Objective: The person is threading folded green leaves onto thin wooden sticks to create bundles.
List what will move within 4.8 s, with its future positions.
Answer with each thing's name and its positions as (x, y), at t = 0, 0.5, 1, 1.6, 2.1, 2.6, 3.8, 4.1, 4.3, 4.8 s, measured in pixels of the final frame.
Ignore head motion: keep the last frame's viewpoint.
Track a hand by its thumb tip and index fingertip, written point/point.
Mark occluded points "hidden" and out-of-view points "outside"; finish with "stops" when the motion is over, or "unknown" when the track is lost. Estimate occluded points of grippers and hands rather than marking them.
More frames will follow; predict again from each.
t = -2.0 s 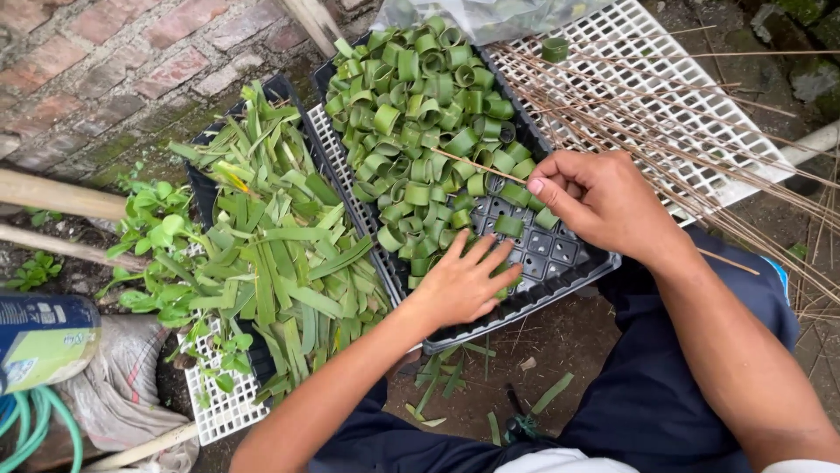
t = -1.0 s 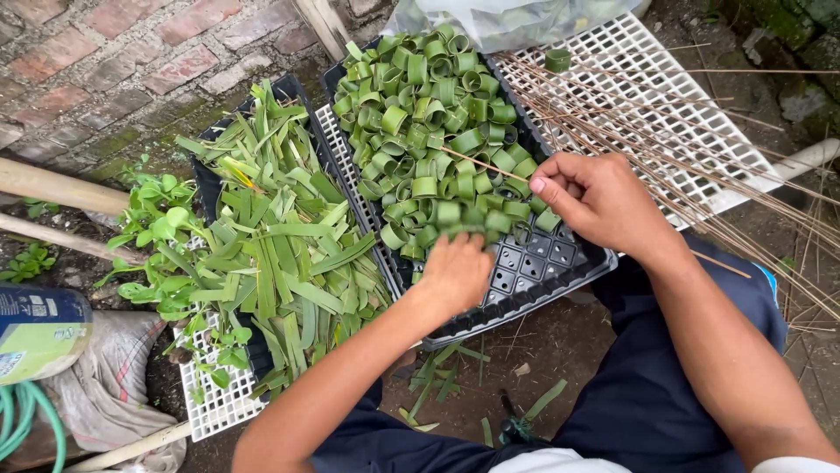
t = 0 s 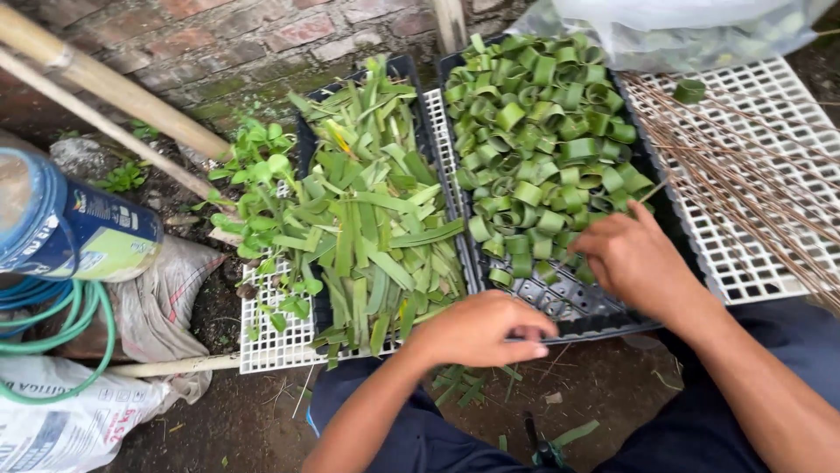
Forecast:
thin wooden stick: (633, 213) (570, 225) stops
green leaf strip: hidden hidden hidden (342, 174) (451, 254) (488, 266) (498, 293) (502, 282) (502, 280) (498, 276)
left hand: (534, 349)/(549, 337) (329, 235)/(329, 223) (381, 217)/(383, 192) (351, 186)/(348, 182) (447, 246)/(445, 242) (478, 270)/(482, 259) (477, 277)/(493, 273) (499, 293)/(495, 295) (499, 290)/(498, 293) (502, 287)/(502, 291)
right hand: (597, 257)/(578, 254) (567, 271)/(556, 262) (548, 281)/(540, 272) (543, 283)/(537, 275) (495, 304)/(474, 283) (505, 309)/(496, 300) (510, 298)/(497, 308) (512, 293)/(503, 305) (509, 293)/(502, 307) (507, 296)/(503, 292)

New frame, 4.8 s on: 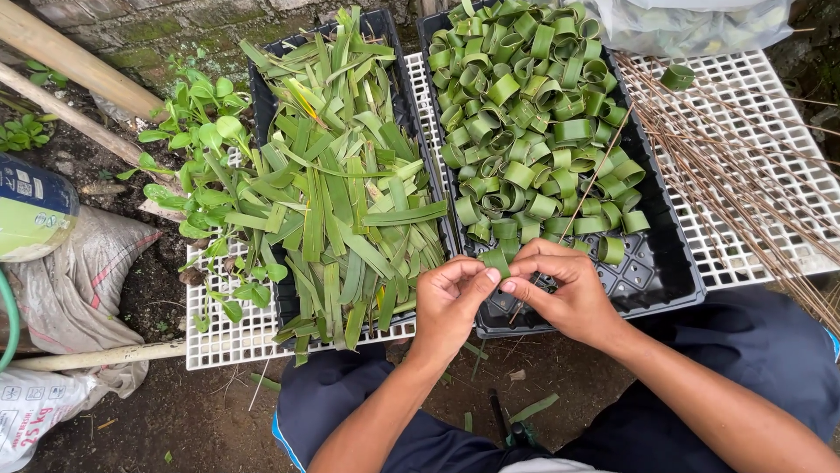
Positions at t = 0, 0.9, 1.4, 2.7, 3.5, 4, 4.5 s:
thin wooden stick: (576, 213) (576, 223) (621, 282) (626, 262) stops
green leaf strip: (495, 263) (467, 241) (489, 256) (499, 260) stops
left hand: (499, 275)/(499, 279) (470, 254)/(469, 244) (493, 271)/(493, 255) (492, 272)/(504, 259) (504, 281)/(506, 266) stops
right hand: (504, 284)/(501, 280) (517, 316)/(515, 316) (518, 274)/(510, 269) (521, 268)/(519, 266) (521, 275)/(519, 271) stops

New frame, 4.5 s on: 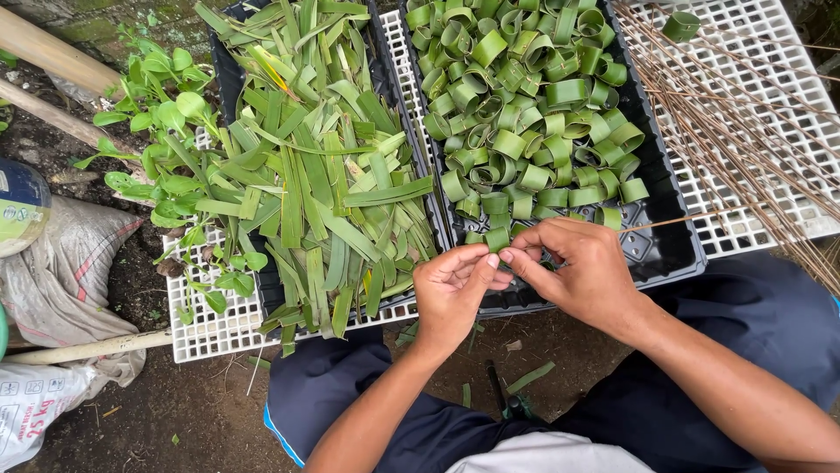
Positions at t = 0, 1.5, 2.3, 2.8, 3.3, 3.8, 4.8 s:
thin wooden stick: (625, 230) (613, 219) (627, 227) (639, 235) (648, 240) (680, 290) (688, 259)
green leaf strip: (497, 240) (497, 256) (502, 249) (506, 252) (502, 253) (454, 221) (432, 216)
left hand: (494, 261)/(494, 249) (490, 274)/(496, 262) (493, 269)/(501, 258) (501, 273)/(505, 261) (505, 273)/(503, 259) (460, 236)/(452, 220) (439, 229)/(441, 206)
right hand: (511, 252)/(517, 253) (507, 261)/(509, 266) (526, 253)/(522, 258) (530, 257)/(530, 265) (527, 261)/(527, 268) (550, 250)/(533, 235) (563, 235)/(563, 234)

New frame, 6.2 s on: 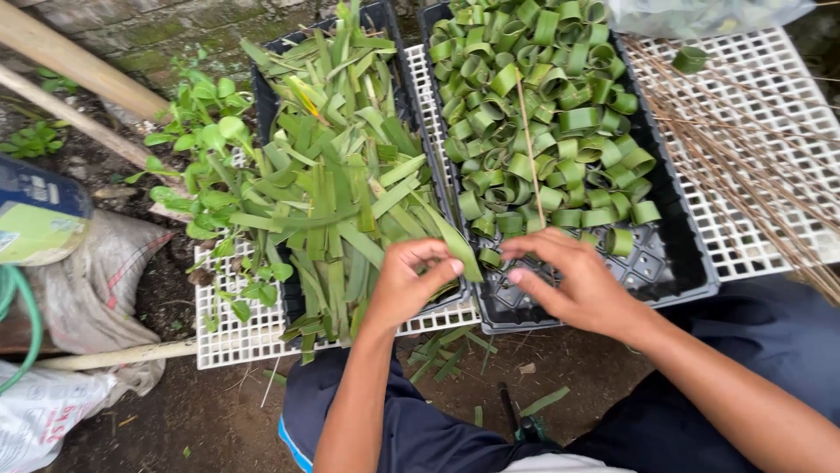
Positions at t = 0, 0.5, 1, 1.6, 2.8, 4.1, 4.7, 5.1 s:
green leaf strip: (454, 244) (537, 252) (488, 240) (476, 224) (490, 258) (508, 283) (503, 263) (503, 260)
left hand: (461, 270)/(462, 261) (521, 298)/(526, 290) (486, 257)/(490, 253) (464, 243)/(473, 238) (480, 256)/(477, 240) (494, 265)/(511, 269) (505, 280)/(505, 280) (506, 271)/(512, 272)
right hand: (517, 273)/(500, 248) (531, 274)/(521, 258) (510, 289)/(497, 244) (544, 239)/(544, 195) (515, 294)/(506, 294) (524, 289)/(524, 314) (522, 279)/(516, 286) (523, 283)/(529, 285)

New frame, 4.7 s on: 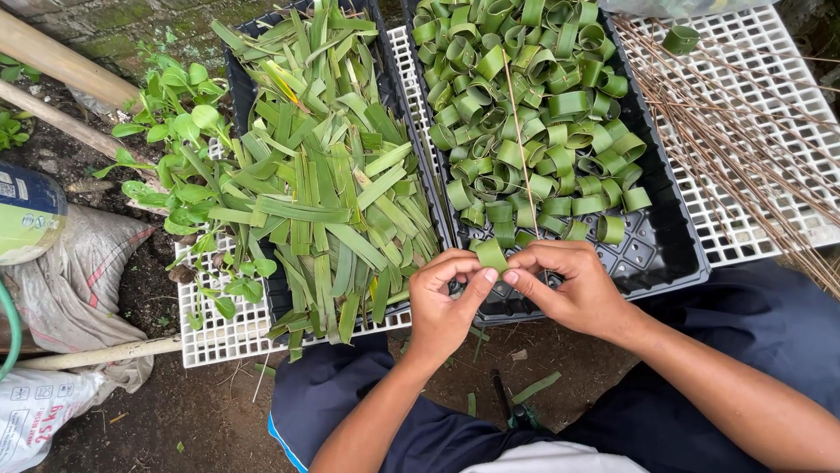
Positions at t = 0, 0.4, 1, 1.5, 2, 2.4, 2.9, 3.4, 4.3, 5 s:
thin wooden stick: (525, 171) (525, 171) (525, 171) (525, 171) (525, 171) (572, 187) (647, 274) (662, 283) (662, 296) (648, 315)
green leaf strip: (491, 255) (491, 253) (503, 260) (484, 251) (476, 243) (462, 236) (478, 245) (482, 249) (498, 258) (497, 258)
left hand: (493, 272)/(493, 273) (493, 264)/(500, 265) (505, 270)/(510, 277) (491, 266)/(491, 268) (483, 256)/(486, 247) (471, 249)/(471, 238) (485, 263)/(486, 248) (491, 261)/(495, 243) (490, 264)/(502, 257) (493, 262)/(505, 252)
right hand: (510, 271)/(505, 278) (512, 276)/(518, 277) (520, 255)/(516, 268) (512, 270)/(503, 255) (530, 264)/(518, 255) (534, 286)/(522, 294) (527, 263)/(512, 259) (525, 260)/(514, 262) (517, 265)/(520, 282) (521, 263)/(520, 280)

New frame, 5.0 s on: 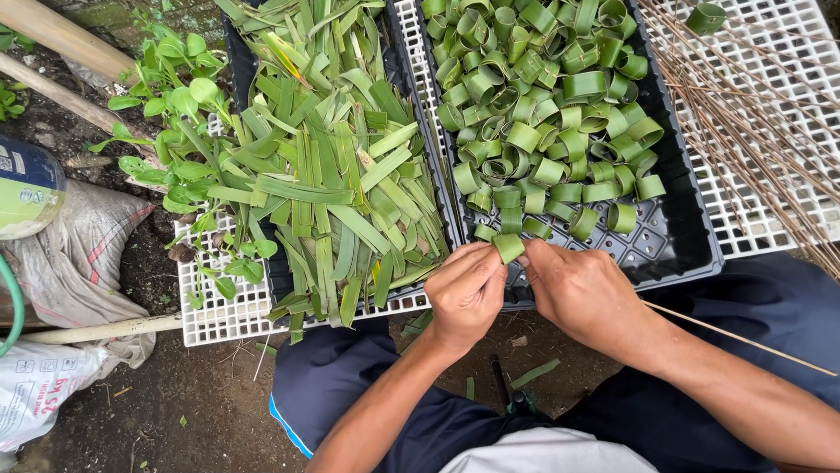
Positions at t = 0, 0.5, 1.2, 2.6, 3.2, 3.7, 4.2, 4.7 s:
thin wooden stick: (669, 311) (685, 251) (665, 239) (644, 228) (643, 227) (652, 229) (649, 229) (662, 231)
green leaf strip: (508, 247) (503, 234) (512, 240) (515, 250) (517, 256) (518, 246) (518, 248) (490, 238)
left hand: (503, 251)/(517, 241) (503, 251)/(512, 227) (515, 258)/(524, 238) (506, 263)/(514, 260) (506, 269)/(515, 266) (506, 267)/(513, 258) (508, 270)/(515, 263) (494, 251)/(501, 238)
right hand: (532, 253)/(531, 269) (532, 246)/(529, 245) (532, 249)/(527, 250) (538, 252)/(530, 259) (537, 258)/(533, 266) (543, 256)/(541, 262) (540, 259)/(540, 263) (555, 247)/(545, 247)

